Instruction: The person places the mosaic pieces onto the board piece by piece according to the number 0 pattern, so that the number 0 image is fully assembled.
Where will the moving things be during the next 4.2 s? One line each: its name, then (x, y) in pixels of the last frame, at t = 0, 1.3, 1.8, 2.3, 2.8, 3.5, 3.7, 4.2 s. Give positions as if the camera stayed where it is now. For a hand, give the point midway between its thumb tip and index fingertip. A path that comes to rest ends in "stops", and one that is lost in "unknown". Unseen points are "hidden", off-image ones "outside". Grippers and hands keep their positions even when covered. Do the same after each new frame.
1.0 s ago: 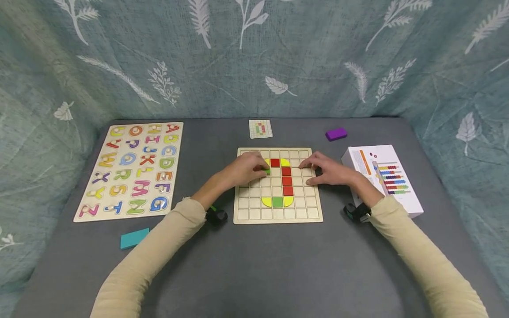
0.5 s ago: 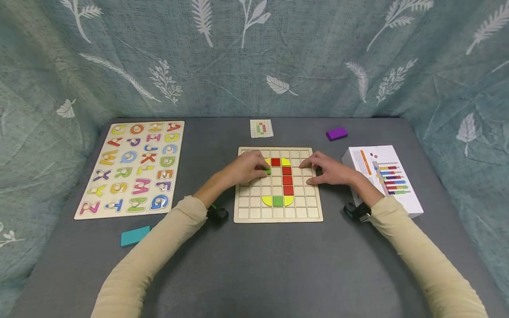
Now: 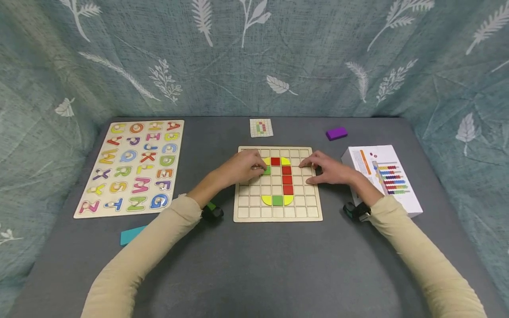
green square mosaic tile: hidden (190, 210) (191, 209) (190, 210) (190, 210) (191, 205) (197, 195) (260, 180)
left hand: (254, 171) (183, 201) (186, 207) (188, 212) (187, 210) (187, 205) (194, 196) (253, 182)

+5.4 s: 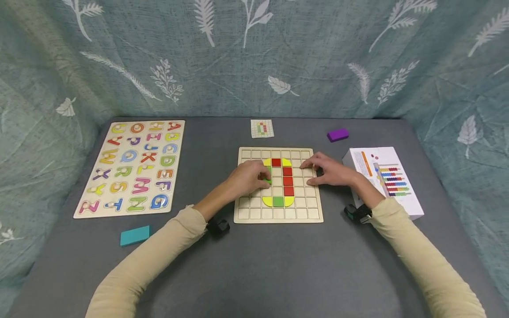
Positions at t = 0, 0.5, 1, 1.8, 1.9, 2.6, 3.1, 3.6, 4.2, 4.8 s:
green square mosaic tile: (210, 209) (210, 209) (210, 209) (210, 209) (210, 209) (210, 209) (210, 207) (209, 208) (224, 202) (268, 191)
left hand: (260, 184) (255, 186) (214, 193) (204, 196) (204, 196) (204, 194) (205, 201) (205, 208) (221, 203) (261, 194)

